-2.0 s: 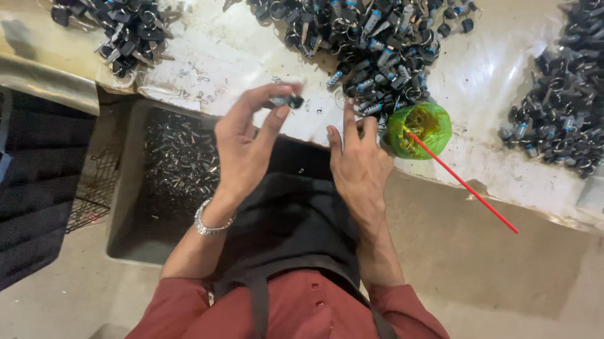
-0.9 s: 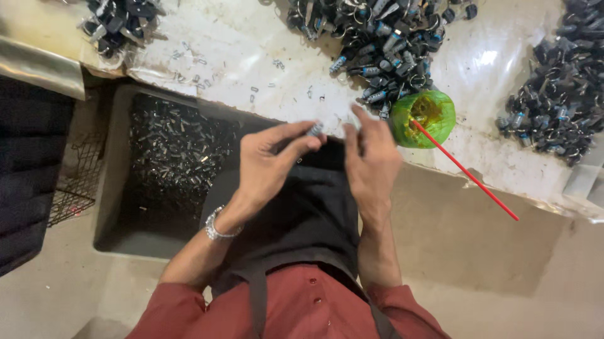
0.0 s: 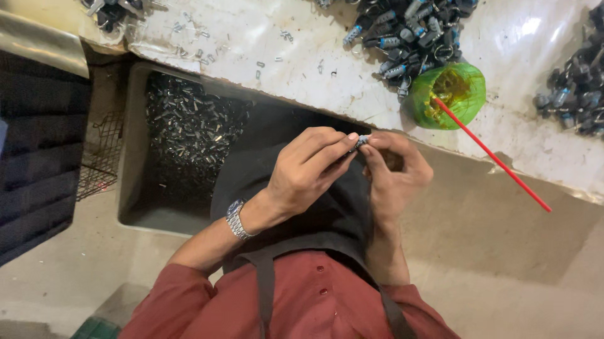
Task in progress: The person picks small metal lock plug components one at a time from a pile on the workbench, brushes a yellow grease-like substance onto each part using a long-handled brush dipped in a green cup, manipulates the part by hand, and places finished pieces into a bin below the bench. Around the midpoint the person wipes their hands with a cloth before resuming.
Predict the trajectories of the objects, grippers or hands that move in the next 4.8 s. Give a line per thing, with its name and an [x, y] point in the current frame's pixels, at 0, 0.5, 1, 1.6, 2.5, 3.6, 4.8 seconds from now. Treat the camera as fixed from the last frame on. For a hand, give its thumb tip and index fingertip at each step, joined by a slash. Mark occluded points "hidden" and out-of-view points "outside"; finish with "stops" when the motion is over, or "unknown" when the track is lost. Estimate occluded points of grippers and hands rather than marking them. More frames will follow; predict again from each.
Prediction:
red long-handled brush: [492, 153] [502, 167] [432, 172] [475, 159] [482, 161] [482, 161] [462, 180]
grey and blue lock plug with keys: [354, 33] [354, 33] [354, 33] [354, 33] [321, 92] [363, 158] [378, 150]
left hand: [352, 155]/[353, 136] [363, 152]/[364, 131] [364, 150]/[362, 128] [279, 129]/[275, 109] [321, 103]/[328, 84] [358, 169]/[363, 145] [378, 161]/[380, 137]
right hand: [365, 147]/[374, 144] [536, 178]/[506, 161] [462, 184]/[444, 173] [478, 162]/[473, 155] [367, 145]/[373, 140] [430, 154]/[437, 148] [508, 203]/[484, 193]

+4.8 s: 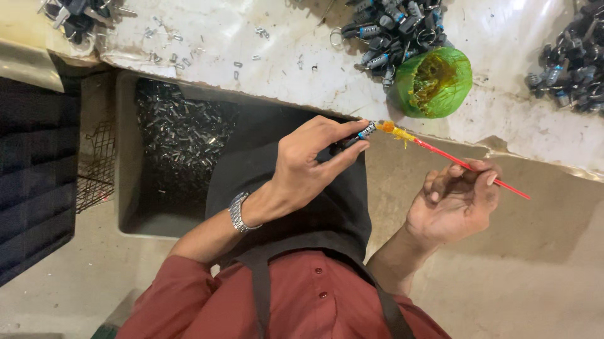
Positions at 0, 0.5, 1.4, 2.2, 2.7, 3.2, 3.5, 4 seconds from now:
red long-handled brush: [453, 159] [500, 158] [484, 136] stops
grey and blue lock plug with keys: [361, 134] [332, 130] hidden hidden hidden hidden hidden hidden
grey and blue lock plug with keys: [366, 31] [366, 31] [313, 35] [343, 141] [347, 148] stops
left hand: [362, 145]/[362, 120] [334, 138]/[330, 116] [309, 55]/[307, 23] [330, 137]/[342, 143] [338, 154]/[343, 146] [342, 159]/[342, 148] stops
right hand: [501, 180]/[476, 171] [538, 181]/[511, 168] [322, 106]/[343, 66] [356, 141]/[363, 135] [356, 148]/[365, 146] [358, 153]/[366, 149] [373, 154]/[384, 149] [357, 153]/[366, 150]

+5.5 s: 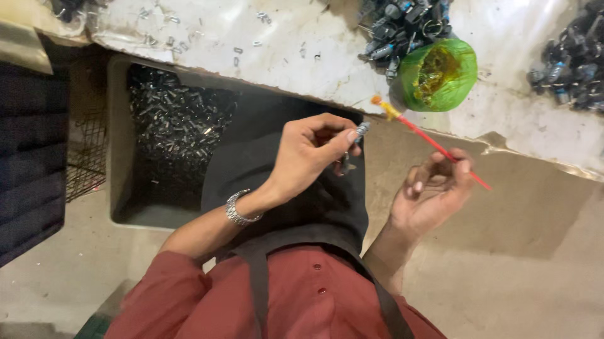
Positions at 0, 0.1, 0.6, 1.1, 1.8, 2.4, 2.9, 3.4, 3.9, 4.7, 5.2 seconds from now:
red long-handled brush: [431, 142] [417, 145] [410, 144] [425, 145] [415, 151] [453, 141] [483, 156] [501, 165] [482, 169] [469, 144] [497, 167]
grey and blue lock plug with keys: [360, 133] [364, 133] [360, 127] [361, 120] [365, 120] [385, 109] [410, 84] [420, 85] [394, 82] [383, 80] [377, 84]
left hand: [349, 134]/[356, 131] [355, 135]/[361, 130] [353, 126]/[362, 122] [352, 125]/[360, 117] [354, 123]/[362, 114] [374, 116]/[379, 102] [404, 102]/[406, 75] [412, 107]/[421, 71] [391, 83]/[391, 72] [377, 72]/[377, 69] [369, 80]/[370, 74]
right hand: [472, 166]/[456, 155] [456, 166]/[442, 156] [447, 164]/[434, 153] [461, 170]/[447, 158] [448, 168]/[436, 160] [476, 171]/[464, 158] [499, 178]/[482, 170] [511, 175]/[492, 170] [489, 183]/[483, 175] [480, 165]/[466, 156] [511, 187]/[495, 178]

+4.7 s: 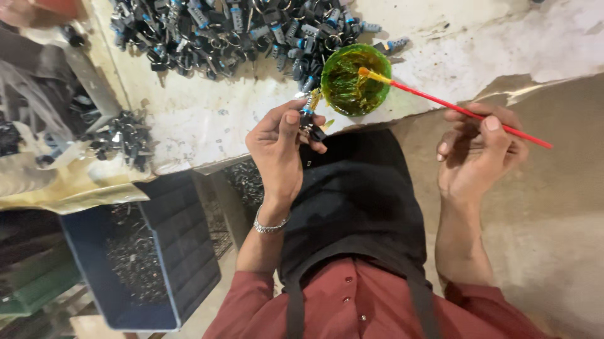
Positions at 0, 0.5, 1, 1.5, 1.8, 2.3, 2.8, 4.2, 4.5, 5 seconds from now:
red long-handled brush: [455, 108] [507, 118] [477, 122] [437, 145] [435, 145] [448, 137] [425, 139] [581, 92] [583, 61] [525, 65]
grey and blue lock plug with keys: [309, 109] [304, 116] [317, 123] [323, 123] [326, 123] [328, 121] [334, 120] hidden hidden hidden
left hand: [291, 111]/[305, 101] [289, 120]/[300, 109] [303, 127]/[313, 114] [311, 132]/[317, 116] [317, 133]/[320, 116] [319, 129]/[323, 114] [327, 130]/[328, 115] [270, 184]/[270, 171] [277, 184]/[275, 172] [284, 182]/[284, 172]
right hand: [493, 122]/[474, 117] [549, 132]/[526, 128] [530, 141]/[505, 133] [482, 162]/[461, 151] [474, 160]/[455, 151] [487, 164]/[473, 149] [461, 162]/[449, 145] outside outside [598, 61]/[558, 67]

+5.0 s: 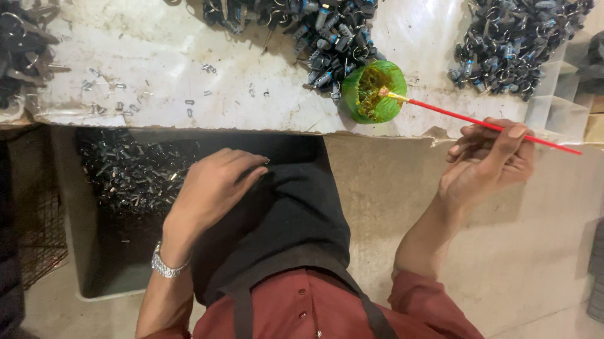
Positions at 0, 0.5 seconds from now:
red long-handled brush: [480, 122] [471, 131]
left hand: [263, 172]/[262, 161] [275, 172]/[276, 160]
right hand: [526, 130]/[492, 129] [487, 125]/[464, 130]

